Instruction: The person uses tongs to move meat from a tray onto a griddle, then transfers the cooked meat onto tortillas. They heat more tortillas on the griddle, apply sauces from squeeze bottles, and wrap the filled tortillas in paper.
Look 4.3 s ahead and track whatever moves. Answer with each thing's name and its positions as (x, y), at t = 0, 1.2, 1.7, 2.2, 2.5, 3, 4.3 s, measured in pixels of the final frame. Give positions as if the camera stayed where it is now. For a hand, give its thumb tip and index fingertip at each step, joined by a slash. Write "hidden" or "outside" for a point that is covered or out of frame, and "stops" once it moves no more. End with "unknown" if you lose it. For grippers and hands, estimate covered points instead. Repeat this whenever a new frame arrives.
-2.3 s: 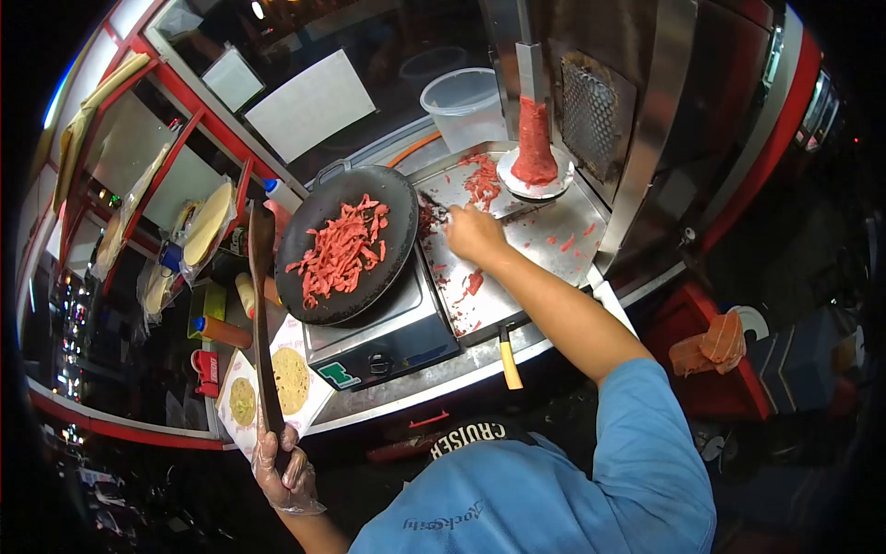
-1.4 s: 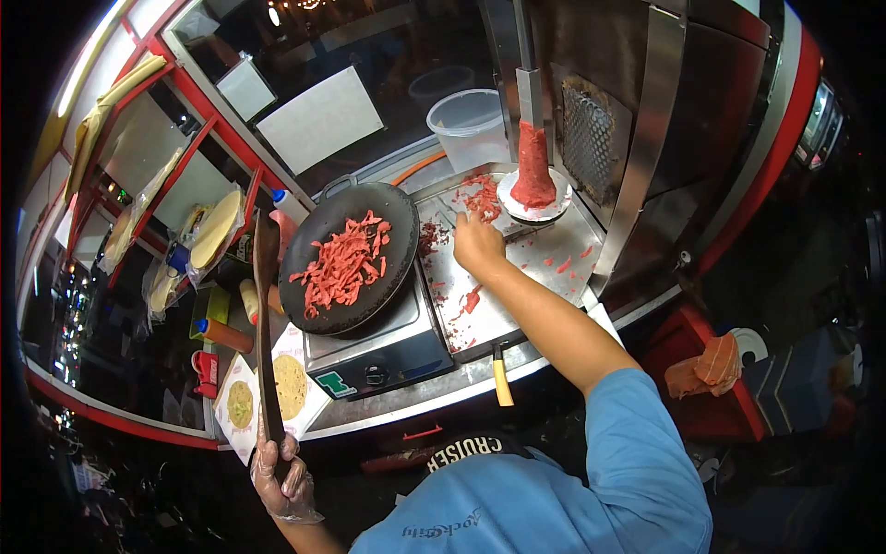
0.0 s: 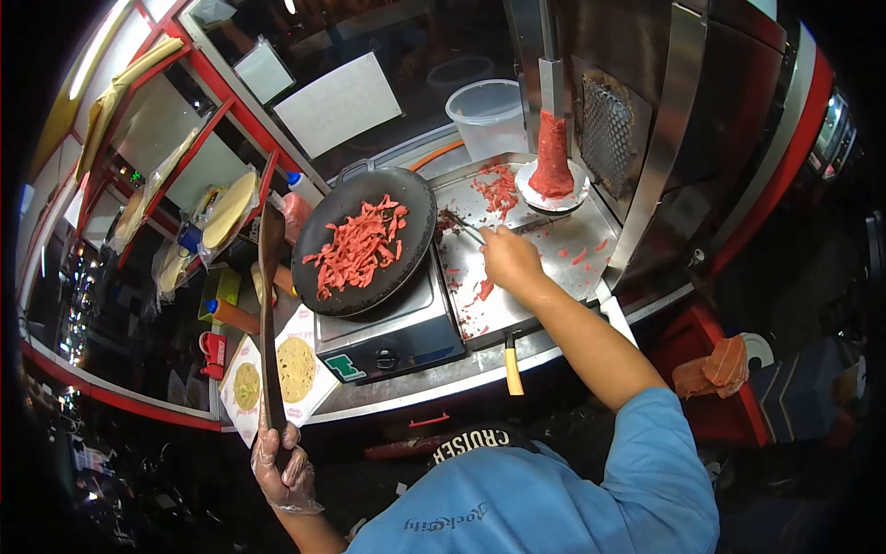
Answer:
metal tongs: (467, 227) (482, 210) (482, 214) (483, 213) (481, 215) (487, 217) (481, 237)
right hand: (483, 250)/(489, 239) (498, 226)/(505, 215) (497, 229)/(503, 215) (500, 229)/(507, 217) (502, 237)/(506, 223) (504, 242)/(507, 228) (500, 255)/(507, 246)

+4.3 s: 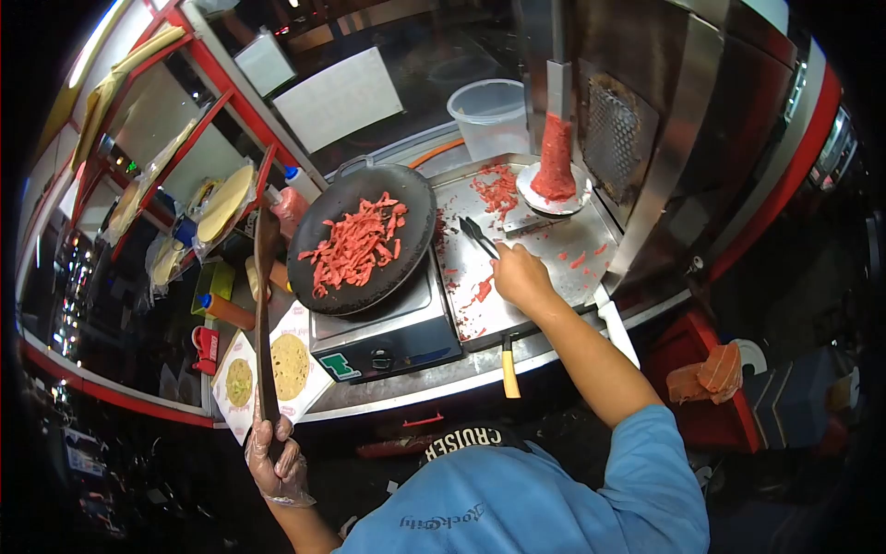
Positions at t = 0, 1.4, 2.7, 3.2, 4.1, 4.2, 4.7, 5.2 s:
metal tongs: (480, 238) (487, 245) (440, 203) (479, 236) (578, 464) (600, 465) (486, 260) (451, 210)
long wooden spatula: (263, 319) (255, 319) (244, 321) (241, 316) (226, 347) (226, 341) (258, 310) (261, 314)
left hand: (256, 419)/(266, 404) (240, 406)/(248, 375) (235, 418)/(242, 392) (218, 403)/(233, 377) (206, 419)/(214, 392) (206, 421)/(215, 394) (237, 409)/(247, 380) (247, 421)/(256, 396)
right hand: (500, 257)/(506, 247) (505, 237)/(515, 257) (437, 209)/(442, 212) (493, 260)/(492, 278) (556, 460)/(562, 465) (582, 475)/(586, 471) (491, 252)/(505, 265) (461, 221)/(465, 215)

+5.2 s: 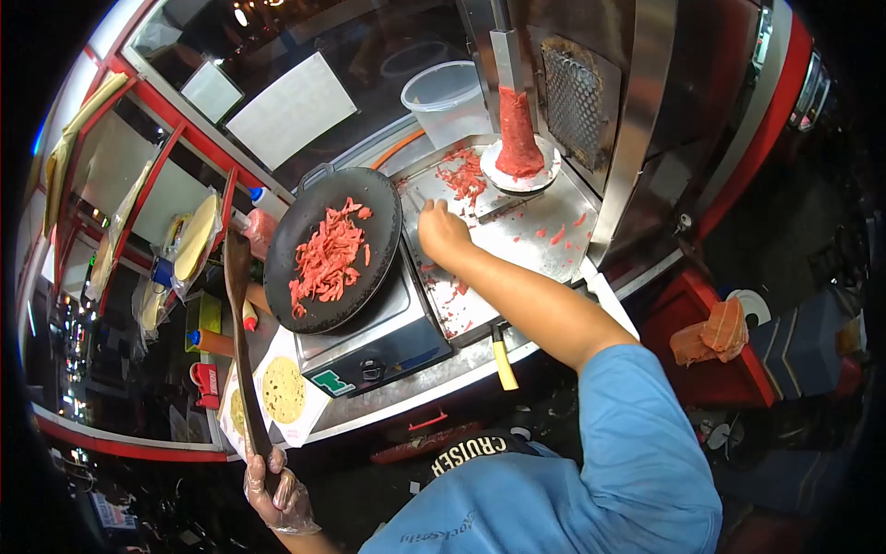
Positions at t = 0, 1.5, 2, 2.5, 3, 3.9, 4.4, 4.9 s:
metal tongs: (418, 205) (447, 196) (607, 440) (556, 412) (369, 193) (495, 185) (394, 240) (431, 200)
long wooden spatula: (241, 346) (212, 357) (223, 371) (234, 380) (276, 347) (327, 303) (293, 360) (343, 302)
bunch of red meat strips: (330, 256) (330, 256) (330, 256) (330, 256) (334, 253) (451, 192) stops
left hand: (247, 455)/(251, 428) (217, 447)/(222, 423) (213, 443)/(219, 413) (226, 447)/(230, 417) (273, 433)/(273, 393) (331, 388)/(325, 338) (305, 456)/(297, 413) (354, 397)/(343, 353)
right hand: (430, 214)/(433, 208) (418, 208)/(421, 227) (575, 479)/(569, 488) (505, 492)/(509, 482) (321, 233)/(344, 224) (465, 223)/(478, 203) (342, 295)/(363, 295) (393, 240)/(408, 232)

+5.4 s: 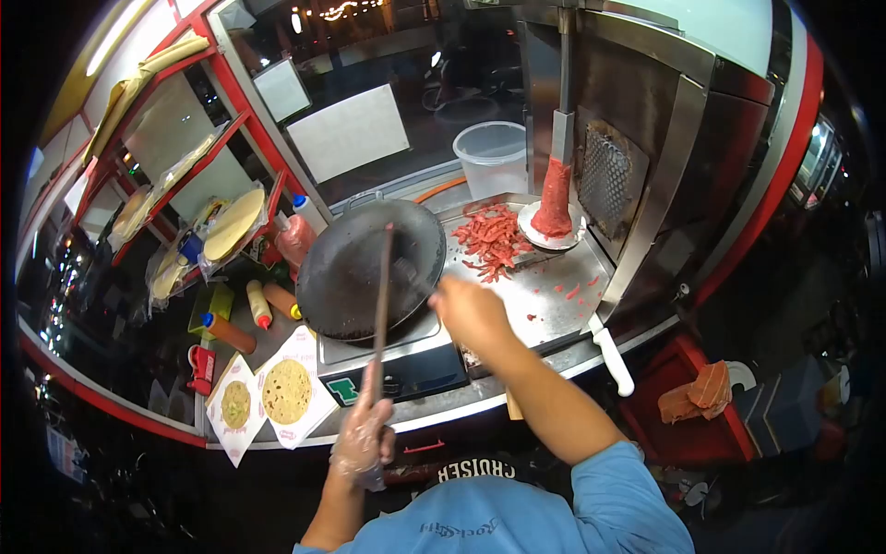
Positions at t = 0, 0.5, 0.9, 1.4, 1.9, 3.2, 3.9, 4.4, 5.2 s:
metal tongs: (418, 283) (408, 215) (471, 204) (503, 289) (502, 306) stops
long wooden spatula: (382, 316) (511, 327) (515, 308) stops
orange cloth: (696, 395) (696, 395) (696, 395) (696, 395) (694, 398) (355, 230) (396, 269) (532, 519) (740, 375)
large pale tortilla: (234, 224) (234, 224) (234, 224) (234, 224) (239, 219) (184, 388) (201, 409) (367, 266) (367, 266)
left hand: (387, 398)/(370, 363) (514, 360)/(498, 322) (348, 497)/(361, 469) (200, 301)/(208, 291) (228, 233)/(230, 223) (133, 377)/(129, 368) (153, 402)/(151, 389) (336, 377)/(349, 365) (458, 389)/(471, 398)
right hand: (435, 296)/(450, 292) (423, 231)/(432, 213) (471, 207)/(496, 197) (496, 305)/(506, 281) (702, 392)/(716, 405) (331, 216)/(332, 220) (404, 264)/(406, 264) (569, 509)/(578, 507) (744, 380)/(750, 381)

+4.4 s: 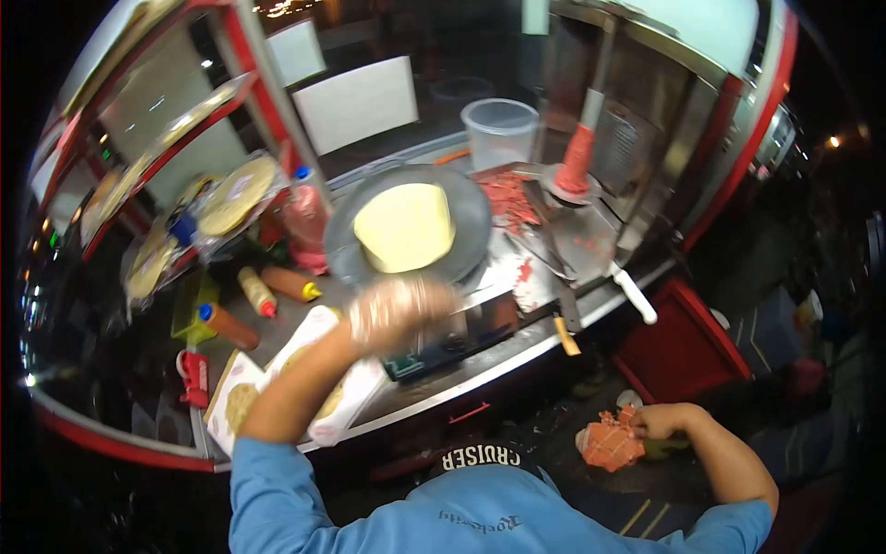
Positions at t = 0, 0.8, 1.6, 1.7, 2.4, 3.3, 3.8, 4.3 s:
metal tongs: (537, 256) (537, 256) (517, 248) (500, 228) (505, 259) (511, 175) hidden hidden
long wooden spatula: (555, 258) (555, 258) (550, 246) (545, 255) (456, 240) (308, 368) (310, 362) (330, 341)
orange cloth: (612, 440) (722, 307) (698, 329) stops
left hand: (440, 324)/(457, 306) (535, 327)/(535, 340) (561, 286)/(564, 291) (550, 288)/(554, 294) (502, 351)/(487, 324) (391, 491)/(361, 450) (380, 486)/(348, 447) (380, 464)/(357, 430)
right hand: (634, 428)/(636, 427) (734, 305)/(738, 307) (545, 244)/(551, 229) (523, 253)/(527, 247) (517, 273)/(525, 272) (516, 164)/(515, 158) (527, 162)/(532, 166) (522, 172)/(520, 166)

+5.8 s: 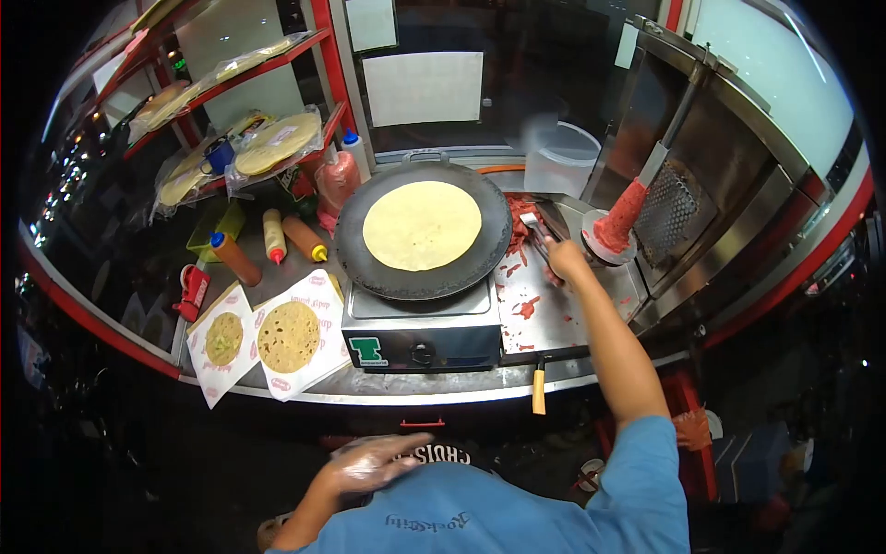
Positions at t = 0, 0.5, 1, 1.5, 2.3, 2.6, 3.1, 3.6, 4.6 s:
metal tongs: (537, 233) (516, 188) (302, 347) (303, 350) (268, 333) (290, 320) (516, 252) (467, 195) (552, 209)
bunch of red meat strips: (519, 222) (499, 187) (289, 338) (290, 336) (274, 339) (289, 337) stops
left hand: (419, 463)/(428, 438) (249, 367)/(245, 347) (287, 356)/(257, 320) (260, 343)/(255, 334) (224, 308)/(227, 308) (233, 309)/(239, 303) (261, 369)/(263, 362) (314, 379)/(316, 371) (205, 380)/(206, 378)
right hand: (547, 238)/(549, 261) (527, 206)/(539, 214) (310, 364)/(318, 355) (317, 369)/(326, 354) (278, 362)/(285, 342) (312, 341)/(317, 329) (563, 262)/(544, 237) (494, 188)/(506, 208) (562, 211)/(569, 213)

